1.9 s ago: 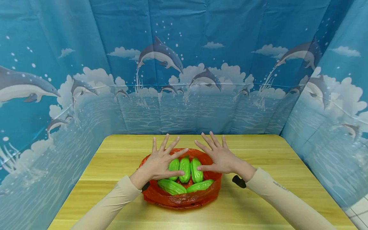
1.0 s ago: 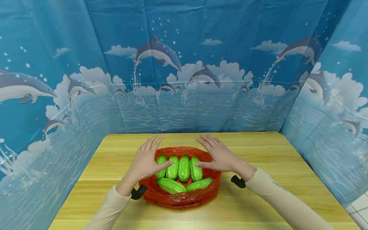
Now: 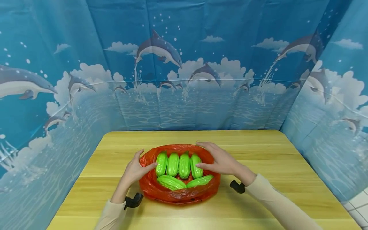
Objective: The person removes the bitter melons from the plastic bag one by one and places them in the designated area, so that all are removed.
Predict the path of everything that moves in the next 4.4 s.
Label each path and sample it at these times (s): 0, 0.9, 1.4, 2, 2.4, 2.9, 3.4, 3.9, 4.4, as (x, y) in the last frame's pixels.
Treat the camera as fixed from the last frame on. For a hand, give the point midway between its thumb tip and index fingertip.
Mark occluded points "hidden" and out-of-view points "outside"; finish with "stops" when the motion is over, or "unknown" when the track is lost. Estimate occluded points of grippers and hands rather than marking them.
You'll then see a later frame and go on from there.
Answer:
left hand: (155, 156) (155, 159) (156, 160) (153, 161) stops
right hand: (202, 154) (201, 169) (202, 172) (203, 174) (204, 175) (208, 175) stops

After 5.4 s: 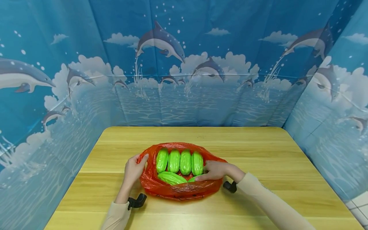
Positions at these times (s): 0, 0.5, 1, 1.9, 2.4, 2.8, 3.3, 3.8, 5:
green bitter melon: (194, 180) (197, 178) (197, 177) (197, 175) (199, 173) (199, 171) (199, 169) (199, 166) (201, 150)
right hand: (208, 179) (209, 179) (210, 177) (210, 174) (209, 170) (208, 169) (206, 168) (205, 165) (208, 148)

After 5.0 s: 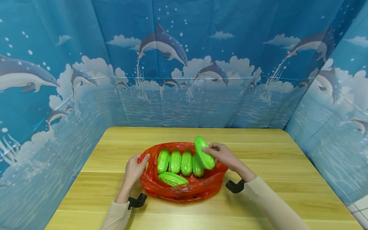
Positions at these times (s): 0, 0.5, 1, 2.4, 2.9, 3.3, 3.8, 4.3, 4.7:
green bitter melon: (204, 153) (211, 148) (217, 142) (230, 144) (233, 146) (234, 148) (235, 151) (236, 154) (236, 155)
right hand: (210, 151) (216, 146) (224, 140) (237, 141) (240, 143) (241, 146) (242, 149) (242, 152) (242, 154)

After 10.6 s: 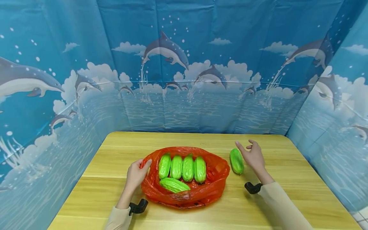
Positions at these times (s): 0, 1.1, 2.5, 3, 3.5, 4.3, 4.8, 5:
right hand: (250, 141) (210, 142) (193, 173) (190, 179) (189, 184) (187, 188) (184, 189) (184, 190)

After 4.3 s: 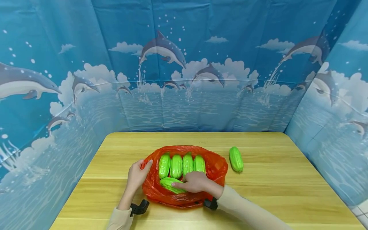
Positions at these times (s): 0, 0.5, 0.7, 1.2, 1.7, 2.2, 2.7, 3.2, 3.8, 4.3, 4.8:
green bitter melon: (173, 185) (173, 185) (173, 185) (173, 186) (173, 185) (174, 184) (175, 182) (176, 181) (180, 177) (185, 166) (190, 161)
right hand: (186, 187) (184, 189) (184, 189) (184, 188) (186, 187) (186, 185) (187, 183) (185, 181) (188, 177) (193, 167) (197, 161)

